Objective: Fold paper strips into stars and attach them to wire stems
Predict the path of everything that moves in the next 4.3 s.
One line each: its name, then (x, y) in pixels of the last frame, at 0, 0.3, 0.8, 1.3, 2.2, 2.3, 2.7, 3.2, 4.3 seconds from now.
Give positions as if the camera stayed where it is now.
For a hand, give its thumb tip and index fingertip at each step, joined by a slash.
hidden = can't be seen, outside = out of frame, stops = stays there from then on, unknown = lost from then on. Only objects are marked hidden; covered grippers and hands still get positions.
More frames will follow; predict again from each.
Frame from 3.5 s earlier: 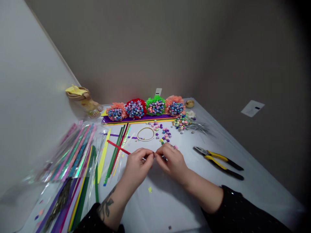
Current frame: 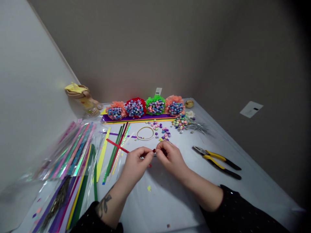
red paper strip (star): (154, 151) (154, 151) (152, 151) (153, 152) (152, 149) (159, 144) (149, 150) (149, 150) (159, 149)
left hand: (154, 153)/(154, 156) (153, 153)/(154, 157) (151, 152)/(153, 152) (151, 152)/(152, 157) (139, 142)/(142, 157) (131, 142)/(140, 161) (151, 149)/(151, 153) (153, 152)/(153, 151) (151, 155)/(156, 150)
right hand: (159, 150)/(158, 154) (159, 150)/(158, 154) (156, 153)/(154, 157) (156, 152)/(157, 156) (158, 146)/(160, 149) (160, 143)/(163, 146) (155, 150)/(156, 153) stops

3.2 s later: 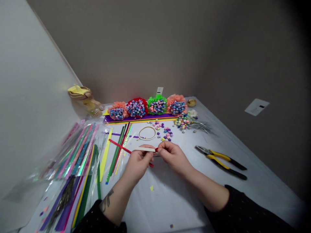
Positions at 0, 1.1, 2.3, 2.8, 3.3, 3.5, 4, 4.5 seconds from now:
red paper strip (star): (152, 150) (161, 149) (156, 155) (155, 150) (155, 152) (155, 153) (155, 154) (156, 150)
left hand: (156, 152)/(155, 151) (153, 155)/(158, 149) (155, 156)/(156, 157) (159, 158)/(156, 148) (152, 153)/(154, 156) (153, 154)/(155, 157) (157, 155)/(157, 157) (151, 153)/(153, 157)

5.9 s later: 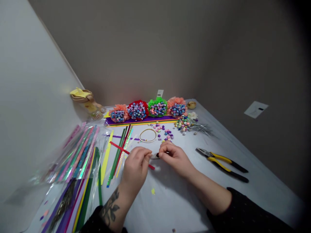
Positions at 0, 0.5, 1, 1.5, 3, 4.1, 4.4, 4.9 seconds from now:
red paper strip (star): (156, 155) (155, 155) (154, 155) (156, 156) (145, 149) (140, 147) stops
left hand: (148, 155)/(152, 154) (153, 157)/(156, 164) (152, 157)/(155, 161) (144, 147)/(147, 156) (144, 148)/(144, 154) (137, 147)/(139, 150) (137, 149)/(139, 152) (137, 148)/(139, 152)
right hand: (160, 154)/(161, 158) (159, 158)/(152, 152) (159, 158)/(152, 154) (160, 155)/(161, 158) (172, 159)/(167, 154) (160, 163)/(159, 156) (161, 161)/(159, 155) (161, 160)/(160, 153)

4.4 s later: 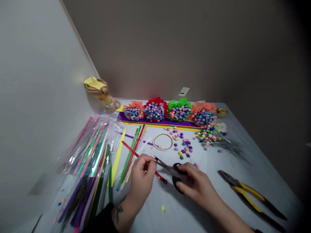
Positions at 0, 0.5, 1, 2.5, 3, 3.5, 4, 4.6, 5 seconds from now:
red paper strip (star): (156, 159) (156, 160) (156, 159) (176, 177) (174, 169) (173, 157) (172, 162) stops
black-handled scissors: (173, 172) (173, 171) (173, 171) (174, 180) stops
left hand: (153, 161)/(154, 164) (153, 161)/(155, 166) (153, 161)/(154, 166) (175, 178)/(176, 180) (173, 172)/(174, 173) (173, 159)/(173, 162) (170, 161)/(170, 166) (167, 163)/(169, 168) (167, 163)/(170, 169)
right hand: (177, 181)/(176, 171) (179, 179)/(177, 170) (179, 179)/(177, 171) (178, 180)/(179, 182) (175, 172)/(178, 174) (175, 157)/(176, 160) (174, 162)/(175, 165) (177, 166)/(176, 169) (176, 163)/(177, 166)

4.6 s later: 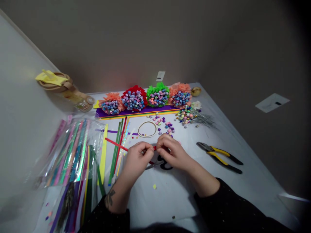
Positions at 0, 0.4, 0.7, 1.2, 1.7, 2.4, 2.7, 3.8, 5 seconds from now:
left hand: (151, 149)/(153, 153) (151, 149)/(154, 153) (151, 149)/(154, 154) (151, 149)/(154, 153) (152, 149)/(155, 153) (153, 148)/(155, 153) (153, 148)/(154, 153) (153, 148)/(155, 150) (151, 148)/(156, 145)

